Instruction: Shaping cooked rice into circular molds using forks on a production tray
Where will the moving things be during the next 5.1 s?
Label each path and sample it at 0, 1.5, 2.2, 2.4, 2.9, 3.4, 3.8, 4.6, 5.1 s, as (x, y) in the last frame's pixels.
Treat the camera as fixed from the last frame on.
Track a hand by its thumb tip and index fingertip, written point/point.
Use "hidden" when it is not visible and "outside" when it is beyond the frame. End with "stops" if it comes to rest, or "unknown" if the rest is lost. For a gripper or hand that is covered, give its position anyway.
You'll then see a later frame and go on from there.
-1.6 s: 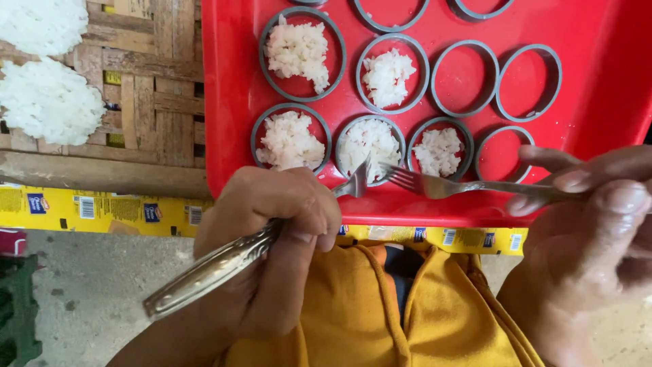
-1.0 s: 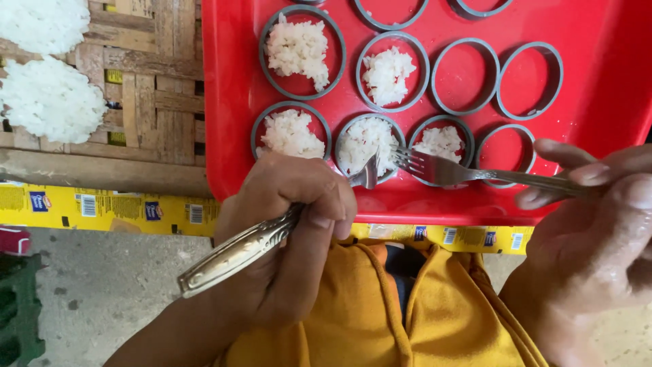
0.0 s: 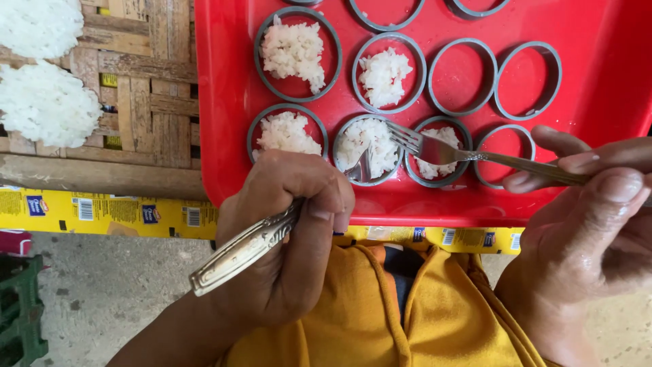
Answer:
metal fork with ornate wide handle: (286, 221) (262, 238) (270, 236) (266, 240) (252, 234) (243, 233) (244, 226) (260, 241) (420, 226)
metal fork with slim handle: (499, 159) (485, 204) (482, 204) (487, 190) (493, 189) (483, 186) (483, 189) (520, 177) (569, 185)
left hand: (321, 192)/(329, 210) (303, 211)/(309, 217) (307, 208)/(317, 220) (308, 213)/(319, 228) (288, 212)/(294, 223) (277, 209)/(280, 215) (276, 204)/(282, 213) (297, 221)/(297, 233) (455, 204)/(466, 224)
right hand: (631, 178)/(586, 169) (638, 260)/(564, 219) (638, 250)/(614, 212) outside/(574, 207) outside/(573, 213) (641, 214)/(613, 172) (650, 216)/(568, 199) outside/(605, 186) outside/(632, 197)

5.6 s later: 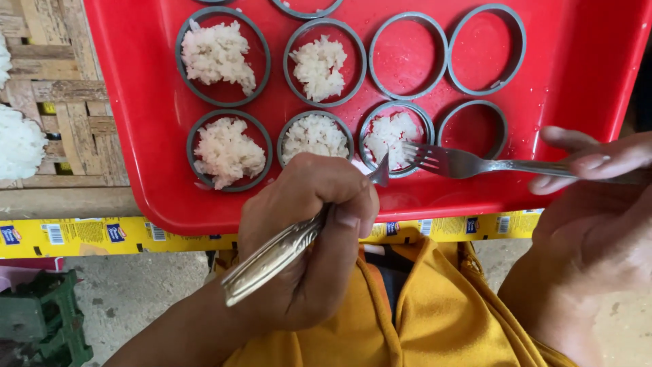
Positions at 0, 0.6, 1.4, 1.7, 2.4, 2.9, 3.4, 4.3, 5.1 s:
metal fork with ornate wide handle: (314, 227) (319, 226) (300, 225) (293, 224) (273, 229) (270, 243) (284, 244) (271, 244) (293, 241)
metal fork with slim handle: (525, 166) (518, 167) (508, 145) (511, 155) (492, 160) (493, 169) (498, 169) (504, 171) (502, 175)
left hand: (343, 203)/(359, 218) (347, 204)/(361, 216) (330, 196)/(341, 207) (323, 194)/(339, 210) (306, 197)/(319, 212) (307, 210)/(316, 221) (316, 211)/(332, 226) (309, 209)/(320, 222) (320, 210)/(338, 228)
right hand: outside/(598, 176) (641, 173)/(591, 170) (644, 143)/(578, 152) (643, 176)/(590, 163) (639, 156)/(564, 164) (643, 167)/(566, 173) (635, 166)/(578, 159) (647, 169)/(579, 179) (636, 173)/(574, 182)

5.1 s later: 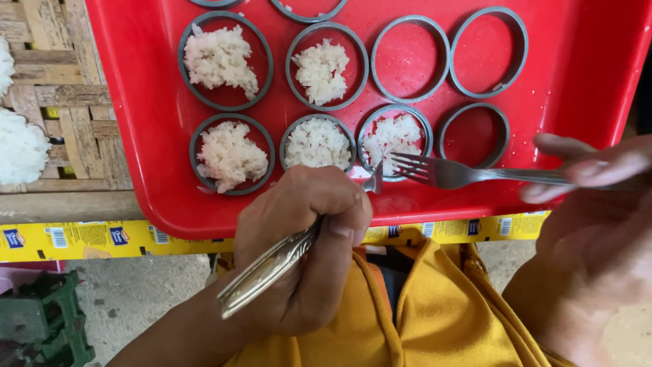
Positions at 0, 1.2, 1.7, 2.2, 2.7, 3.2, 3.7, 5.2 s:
metal fork with ornate wide handle: (306, 240) (171, 161) (175, 155) (176, 154) (137, 166) (230, 150) (233, 151) (228, 133)
metal fork with slim handle: (514, 175) (443, 70) (474, 78) (447, 75) (460, 67) (481, 81) (465, 71) (494, 65)
left hand: (332, 209)/(351, 227) (204, 118)/(221, 131) (198, 107)/(226, 134) (201, 111)/(230, 137) (176, 126)/(185, 141) (257, 116)/(267, 133) (261, 120)/(277, 140) (253, 101)/(268, 128)
right hand: outside/(590, 183) (610, 46)/(536, 52) (609, 59)/(563, 61) (603, 38)/(537, 56) (612, 37)/(547, 52) (642, 68)/(584, 70) (624, 48)/(549, 60) outside/(582, 56)

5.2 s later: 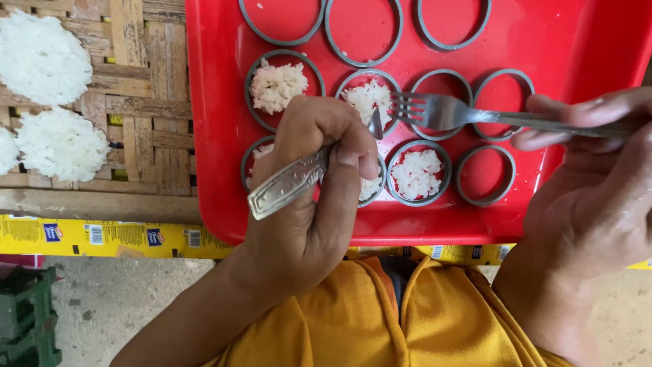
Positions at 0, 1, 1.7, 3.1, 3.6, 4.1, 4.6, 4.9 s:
metal fork with ornate wide handle: (319, 163) (286, 167) (285, 159) (258, 173) (251, 156) (240, 174) (272, 168) (250, 182)
metal fork with slim handle: (514, 119) (494, 109) (496, 106) (484, 108) (485, 114) (485, 122) (484, 118) (494, 123)
left hand: (342, 140)/(355, 163) (308, 140)/(320, 152) (310, 128)/(328, 140) (287, 144)/(290, 153) (281, 128)/(281, 134) (263, 143)/(263, 150) (297, 140)/(309, 152) (279, 153)/(275, 157)
right hand: outside/(587, 121) (627, 116)/(553, 106) (645, 120)/(573, 110) (600, 114)/(578, 105) (625, 117)/(560, 115) (614, 128)/(560, 126) (605, 119)/(573, 122) (621, 122)/(570, 124)

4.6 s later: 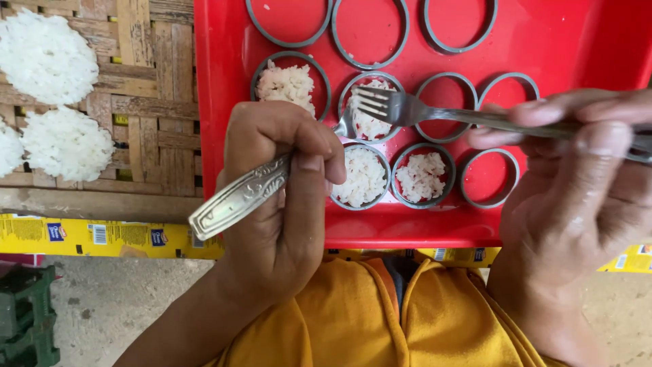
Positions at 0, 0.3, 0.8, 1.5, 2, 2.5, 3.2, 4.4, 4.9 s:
metal fork with ornate wide handle: (280, 170) (259, 184) (292, 177) (291, 177) (280, 182) (317, 169) (315, 173) (298, 165) (280, 175)
metal fork with slim handle: (489, 121) (500, 127) (496, 140) (498, 128) (501, 120) (506, 117) (509, 130) (498, 114) (496, 117)
left hand: (305, 143)/(317, 155) (287, 156)/(284, 159) (318, 150)/(332, 165) (317, 150)/(331, 164) (307, 157)/(314, 165) (341, 144)/(358, 150) (339, 147)/(356, 164) (320, 139)/(335, 148) (304, 146)/(313, 160)
right hand: (611, 125)/(579, 126) (627, 128)/(576, 128) (628, 139)/(571, 142) (629, 131)/(564, 133) (631, 136)/(575, 130) (638, 126)/(585, 121) (651, 143)/(618, 118) (624, 122)/(557, 128) (618, 129)/(576, 132)

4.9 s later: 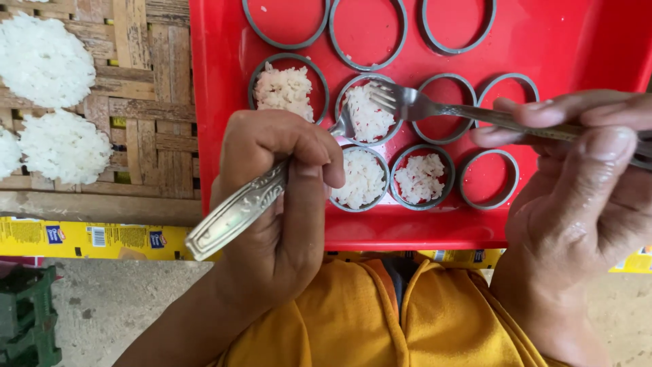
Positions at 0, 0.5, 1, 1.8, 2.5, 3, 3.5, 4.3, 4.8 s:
metal fork with ornate wide handle: (277, 179) (277, 175) (276, 172) (277, 177) (80, 183) (119, 178) (123, 186) (148, 161) (132, 179)
metal fork with slim handle: (497, 118) (488, 117) (487, 122) (493, 123) (444, 83) (421, 92) (409, 70) (440, 71) (423, 76)
left hand: (302, 150)/(311, 164) (299, 143)/(313, 157) (300, 141)/(312, 153) (305, 152)/(314, 162) (118, 143)/(105, 147) (138, 145)/(153, 157) (150, 152)/(159, 164) (175, 129)/(184, 142) (161, 145)/(179, 158)
right hand: (621, 131)/(578, 133) (622, 134)/(560, 129) (604, 125)/(561, 123) (616, 133)/(588, 126) (577, 74)/(533, 71) (528, 75)/(504, 72) (504, 44)/(481, 48) (560, 53)/(535, 49) (526, 57)/(511, 61)

